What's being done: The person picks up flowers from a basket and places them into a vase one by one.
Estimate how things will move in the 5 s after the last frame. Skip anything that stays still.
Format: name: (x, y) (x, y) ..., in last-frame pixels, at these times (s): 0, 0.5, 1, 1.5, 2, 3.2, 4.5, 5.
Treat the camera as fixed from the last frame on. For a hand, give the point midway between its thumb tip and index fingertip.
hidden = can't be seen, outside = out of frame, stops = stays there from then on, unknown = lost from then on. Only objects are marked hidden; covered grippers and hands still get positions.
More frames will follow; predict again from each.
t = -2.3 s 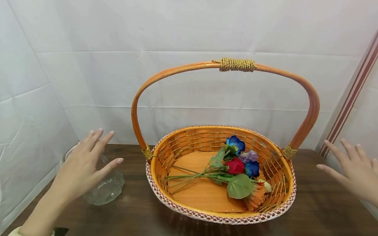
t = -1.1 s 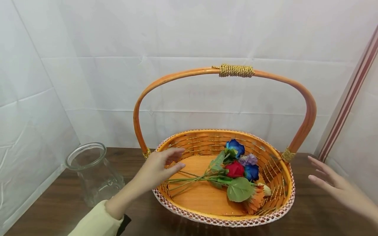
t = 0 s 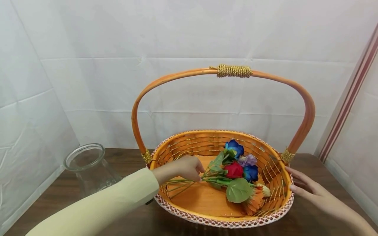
large blue rose: (232, 151) (232, 151) (232, 151) (232, 148) (237, 141) (208, 140) (72, 75) (66, 71)
left hand: (199, 174) (201, 170) (201, 172) (198, 169) (197, 157) (159, 163) (76, 139) (79, 127)

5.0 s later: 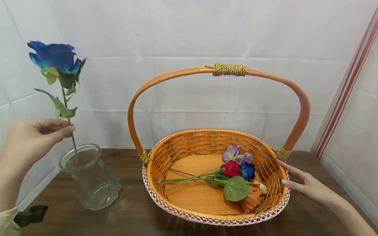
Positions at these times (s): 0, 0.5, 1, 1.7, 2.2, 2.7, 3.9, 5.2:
large blue rose: (59, 71) (83, 94) (93, 105) (96, 126) (100, 125) stops
left hand: (74, 128) (87, 144) (92, 151) (88, 147) (107, 144) (139, 146) (184, 167) (187, 178)

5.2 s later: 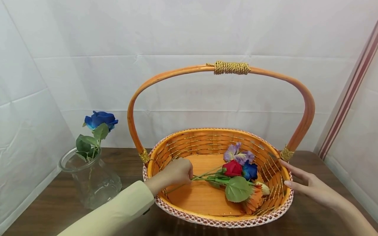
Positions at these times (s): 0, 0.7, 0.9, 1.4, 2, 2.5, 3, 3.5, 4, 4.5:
purple iris: (237, 155) (242, 149) (247, 146) (243, 132) (229, 120) (200, 113) (156, 95) (89, 68) (38, 57) (40, 64)
left hand: (188, 178) (184, 173) (188, 174) (188, 165) (176, 157) (158, 155) (134, 154) (100, 146) (72, 139) (74, 139)

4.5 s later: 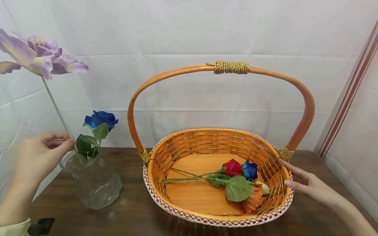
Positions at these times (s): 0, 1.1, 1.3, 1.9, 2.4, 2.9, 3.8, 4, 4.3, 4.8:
purple iris: (40, 64) (102, 128) stops
left hand: (75, 139) (92, 146) (92, 147) (124, 154) (154, 161) (175, 166) (185, 175) (185, 175) (182, 176) (181, 174)

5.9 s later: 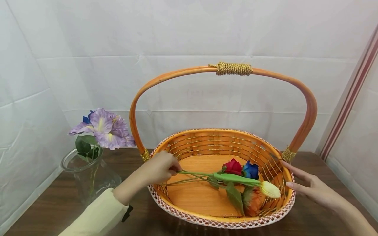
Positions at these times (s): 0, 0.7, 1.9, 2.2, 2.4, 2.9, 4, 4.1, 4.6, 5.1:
pale yellow tulip: (266, 188) (274, 172) (221, 113) (191, 90) (166, 72) (124, 48) (116, 81) (117, 97) (122, 124) (122, 124)
left hand: (175, 169) (170, 162) (115, 158) (95, 152) (84, 148) (73, 143) (92, 145) (92, 144) (92, 149) (122, 157)

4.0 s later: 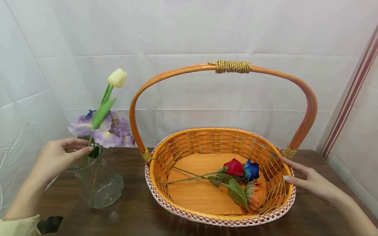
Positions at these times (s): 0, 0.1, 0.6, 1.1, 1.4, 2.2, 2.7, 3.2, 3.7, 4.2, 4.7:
pale yellow tulip: (116, 80) (117, 97) (122, 123) stops
red rose: (233, 168) (233, 168) (233, 168) (233, 168) (233, 168) (233, 168) (233, 168) (233, 168) (236, 172) (235, 171) (238, 177)
left hand: (93, 144) (93, 143) (93, 148) (122, 156) (144, 158) (176, 164) (183, 171) (180, 179) (180, 179) (183, 180) (182, 174)

